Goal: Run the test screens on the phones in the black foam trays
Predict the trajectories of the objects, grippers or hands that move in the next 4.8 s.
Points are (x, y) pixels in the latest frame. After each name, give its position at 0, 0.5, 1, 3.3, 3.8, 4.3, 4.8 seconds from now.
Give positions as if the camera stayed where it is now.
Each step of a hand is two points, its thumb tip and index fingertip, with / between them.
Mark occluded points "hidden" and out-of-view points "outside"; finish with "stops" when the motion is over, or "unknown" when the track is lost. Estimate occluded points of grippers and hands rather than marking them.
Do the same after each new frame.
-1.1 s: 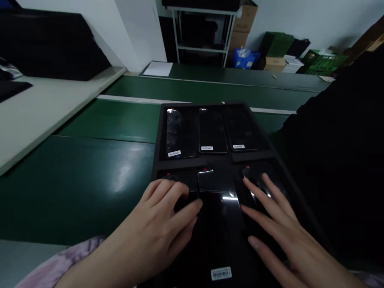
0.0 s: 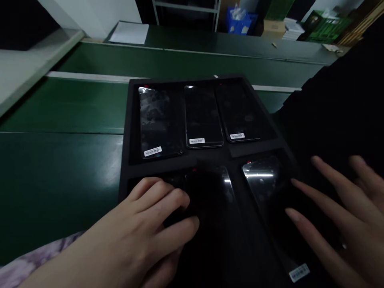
black smartphone with barcode sticker: (279, 212) (271, 212) (276, 213) (281, 229) stops
left hand: (180, 237)/(195, 227) (186, 242)/(201, 232) outside/(162, 265) (195, 240)/(211, 198) outside/(200, 254) (173, 263)/(196, 238) (174, 226)/(189, 211)
right hand: (294, 218)/(294, 174) (266, 229)/(281, 189) (271, 232)/(285, 196) (275, 259)/(255, 230) (225, 203)/(212, 170) (227, 204)/(223, 177) outside/(231, 281)

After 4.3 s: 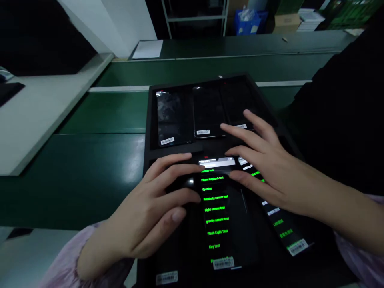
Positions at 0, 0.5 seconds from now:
left hand: (181, 208)/(200, 203) (183, 191)/(195, 185)
right hand: (225, 176)/(224, 160) (248, 256)/(227, 233)

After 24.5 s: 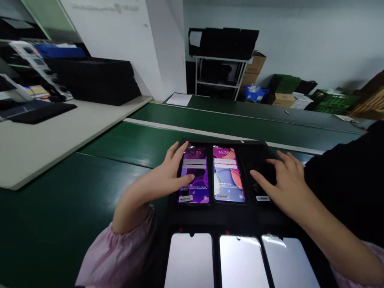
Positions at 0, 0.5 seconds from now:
left hand: (195, 175)/(183, 143) (188, 148)/(172, 133)
right hand: (248, 170)/(262, 163) (240, 186)/(232, 180)

